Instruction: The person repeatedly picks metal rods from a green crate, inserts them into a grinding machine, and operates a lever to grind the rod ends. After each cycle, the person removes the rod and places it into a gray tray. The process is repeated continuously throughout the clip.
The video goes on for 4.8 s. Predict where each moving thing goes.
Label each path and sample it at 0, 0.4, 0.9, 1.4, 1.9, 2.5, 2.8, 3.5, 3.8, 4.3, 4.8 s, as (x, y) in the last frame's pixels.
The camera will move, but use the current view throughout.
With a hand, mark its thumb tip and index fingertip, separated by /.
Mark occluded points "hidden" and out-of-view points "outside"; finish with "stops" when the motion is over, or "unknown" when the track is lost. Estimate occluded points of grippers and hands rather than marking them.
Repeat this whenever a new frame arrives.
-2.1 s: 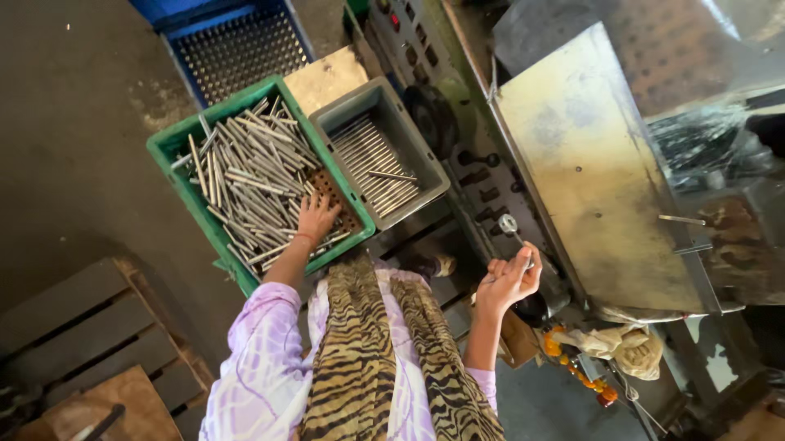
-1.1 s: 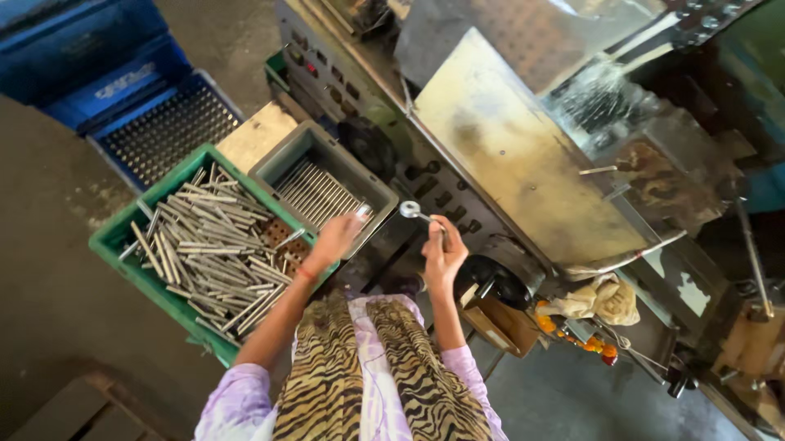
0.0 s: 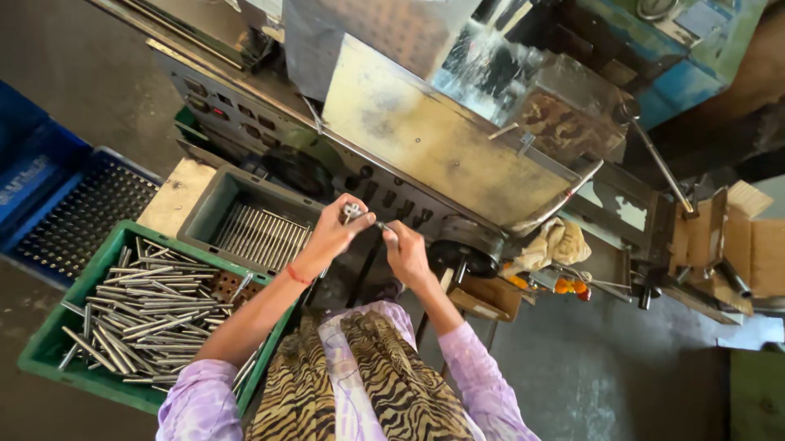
ring-headed metal drive clamp: (353, 212) (369, 221) (386, 221) (390, 219) (386, 219) (385, 144) (502, 60) hidden hidden hidden hidden
steel rod: (346, 222) (360, 230) (363, 255) (374, 257) (366, 257) (379, 150) (479, 91) (498, 72) (495, 74) (498, 67) (495, 66)
left hand: (372, 216)/(363, 214) (392, 228)/(382, 223) (405, 235)/(400, 231) (410, 222)/(400, 222) (390, 221)/(386, 221) (396, 153)/(387, 138) (506, 72)/(506, 72) (508, 22)/(494, 23) (504, 26)/(489, 24) (509, 19)/(499, 23) (499, 29)/(494, 22)
right hand: (387, 230)/(389, 235) (396, 239)/(400, 233) (407, 263)/(417, 275) (426, 243)/(444, 258) (417, 247)/(433, 258) (578, 175)/(584, 188) (686, 150)/(687, 164) (695, 170)/(684, 187) stops

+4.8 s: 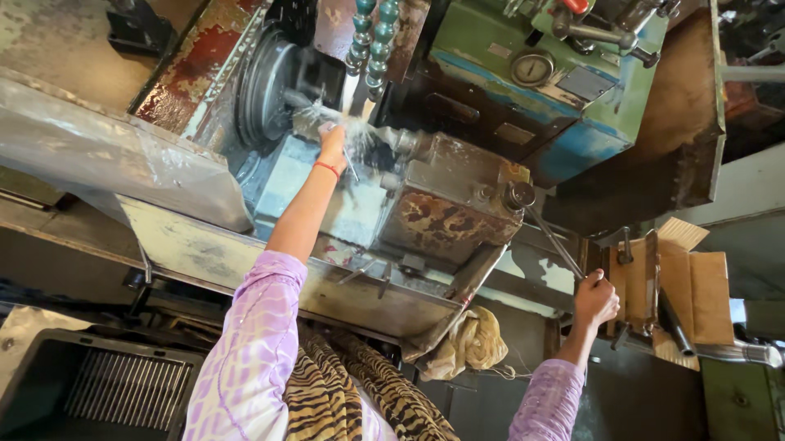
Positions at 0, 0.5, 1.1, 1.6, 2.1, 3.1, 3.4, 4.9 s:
ring-headed metal drive clamp: hidden hidden (331, 123) (336, 100) (319, 113) (284, 119) (267, 122) hidden
ring-headed metal drive clamp: (314, 108) (314, 108) (322, 113) (343, 101) (328, 113) (305, 118) (211, 258) outside
steel rod: (350, 164) (349, 162) (351, 152) (358, 124) (347, 129) (345, 122) (345, 122) hidden
steel rod: (347, 121) (347, 121) (350, 139) (367, 123) (355, 130) (313, 129) (221, 258) (65, 418)
left hand: (347, 118)/(338, 112) (349, 108)/(335, 100) (350, 109)/(341, 103) (365, 101)/(348, 88) (348, 103)/(329, 97) (326, 123)/(323, 131) (244, 249)/(235, 265) (58, 415)/(72, 412)
right hand: (602, 261)/(593, 279) (602, 263)/(593, 278) (599, 265)/(593, 277) (603, 262)/(594, 278) (602, 261)/(594, 279) (478, 381)/(473, 386) (449, 378)/(451, 372) (33, 430)/(43, 412)

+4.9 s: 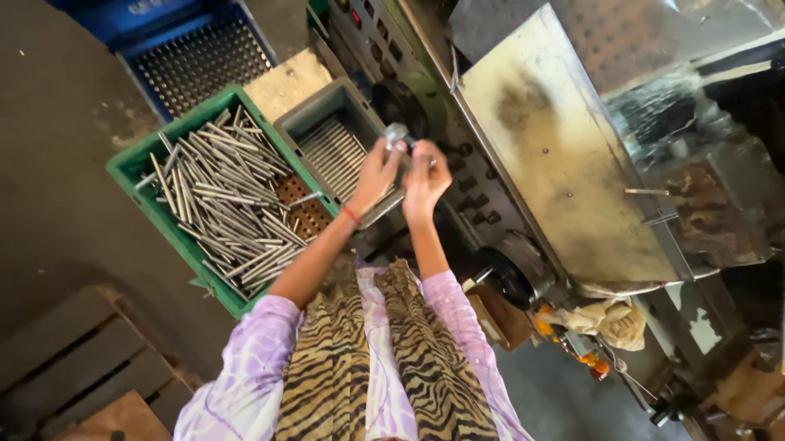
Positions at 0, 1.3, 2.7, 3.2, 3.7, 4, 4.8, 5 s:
ring-headed metal drive clamp: (396, 135) (419, 181) (463, 213) (467, 228) (486, 233) (483, 231) (419, 197) (342, 179)
steel rod: (389, 151) (357, 176) stops
steel rod: hidden (405, 192) (423, 238) (452, 236) (453, 258) (467, 241) (391, 233) (343, 204)
left hand: (407, 144)/(403, 150) (410, 192)/(415, 163) (471, 230)/(467, 229) (478, 252)/(478, 234) (495, 253)/(500, 239) (495, 250)/(494, 238) (415, 199)/(408, 201) (346, 163)/(337, 178)
right hand: (422, 140)/(422, 134) (446, 200)/(444, 193) (469, 243)/(484, 244) (482, 264)/(489, 257) (495, 296)/(499, 297) (506, 283)/(516, 299) (464, 265)/(469, 281) (481, 287)/(483, 301)

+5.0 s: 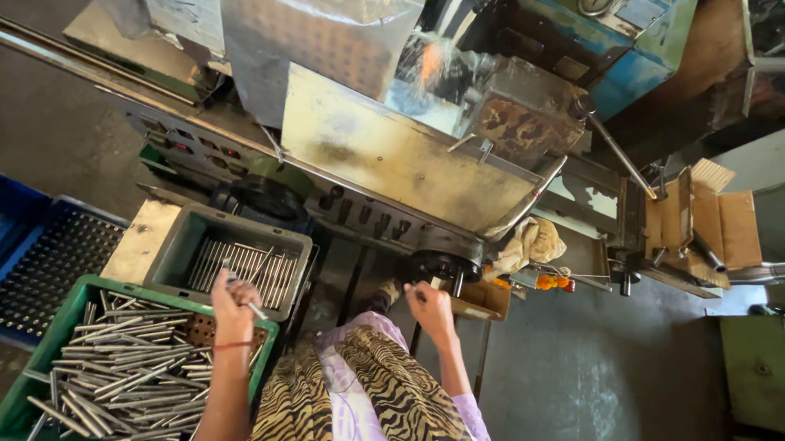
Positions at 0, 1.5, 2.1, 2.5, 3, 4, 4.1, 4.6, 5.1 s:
ring-headed metal drive clamp: hidden (428, 26) (428, 26) (428, 26) (428, 26) (449, 15) (450, 15) (426, 29) (423, 30)
ring-headed metal drive clamp: (232, 282) hidden hidden hidden hidden (439, 23) (441, 21) (413, 33) (417, 28)
steel rod: hidden (458, 40) (458, 40) (458, 40) (458, 40) (467, 40) (468, 42) (444, 43) (442, 48)
steel rod: (248, 301) (455, 82) (449, 85) (447, 84) (447, 82) (455, 43) (456, 44) (439, 44) (444, 42)
left hand: (226, 266)/(227, 284) (466, 19)/(450, 22) (459, 29)/(455, 29) (456, 33)/(451, 32) (456, 25)/(451, 25) (473, 26)/(457, 12) (475, 23)/(457, 10) (449, 23)/(424, 16) (442, 16)/(425, 21)
right hand: (406, 285)/(417, 296) (654, 154)/(648, 171) (655, 161)/(648, 176) (656, 161)/(649, 175) (656, 160)/(648, 177) (656, 161)/(647, 178) (656, 160)/(647, 179) (653, 162)/(646, 180) (652, 216)/(632, 225)

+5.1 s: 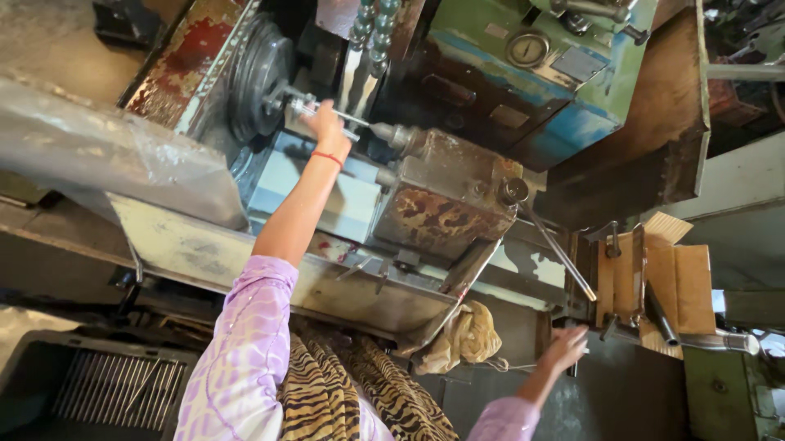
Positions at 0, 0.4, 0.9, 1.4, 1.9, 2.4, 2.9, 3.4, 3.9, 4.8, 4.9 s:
ring-headed metal drive clamp: (304, 108) (283, 175) (132, 335) outside outside (114, 397) (168, 400) (131, 432) outside outside outside
steel rod: (335, 126) (284, 191) (138, 339) (59, 440) outside (83, 428) (83, 428) hidden hidden hidden hidden
left hand: (328, 90)/(309, 94) (309, 186)/(303, 196) (158, 327)/(146, 335) (66, 413)/outside (27, 425)/(56, 420) outside outside outside outside/(110, 424) outside outside
right hand: (589, 319)/(569, 322) (463, 373)/(452, 377) (294, 344)/(290, 342) (86, 399)/(95, 414) outside/(33, 421) (161, 392)/(168, 380) (203, 397)/(210, 384) (170, 427)/(175, 412) (160, 439)/(163, 421) outside/(203, 436) outside

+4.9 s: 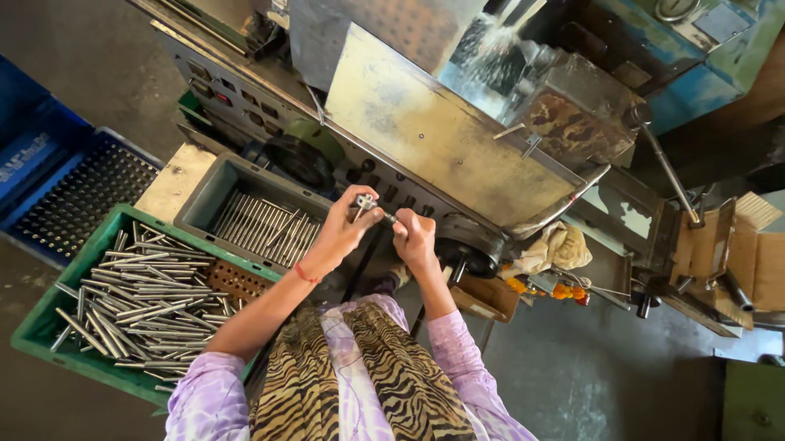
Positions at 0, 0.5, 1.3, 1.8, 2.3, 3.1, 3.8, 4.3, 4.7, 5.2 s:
ring-headed metal drive clamp: (367, 202) (382, 213) (381, 212) (388, 224) (397, 218) (415, 201) (514, 74) hidden hidden hidden
steel rod: (358, 214) (371, 225) (356, 247) (379, 237) (374, 255) (394, 237) (491, 109) (501, 74) stops
left hand: (381, 213)/(375, 200) (397, 224)/(392, 209) (392, 219)/(391, 216) (405, 235)/(398, 221) (407, 226)/(406, 218) (424, 205)/(421, 206) (525, 82)/(521, 82) (521, 23)/(503, 20) (523, 15)/(517, 13) (515, 24)/(515, 18)
right hand: (394, 222)/(398, 218) (411, 236)/(408, 238) (406, 230)/(411, 222) (419, 244)/(420, 232) (421, 253)/(422, 265) (444, 228)/(451, 242) (552, 235)/(557, 236) (622, 240)/(615, 231) (691, 180)/(678, 203) (700, 181)/(686, 206)

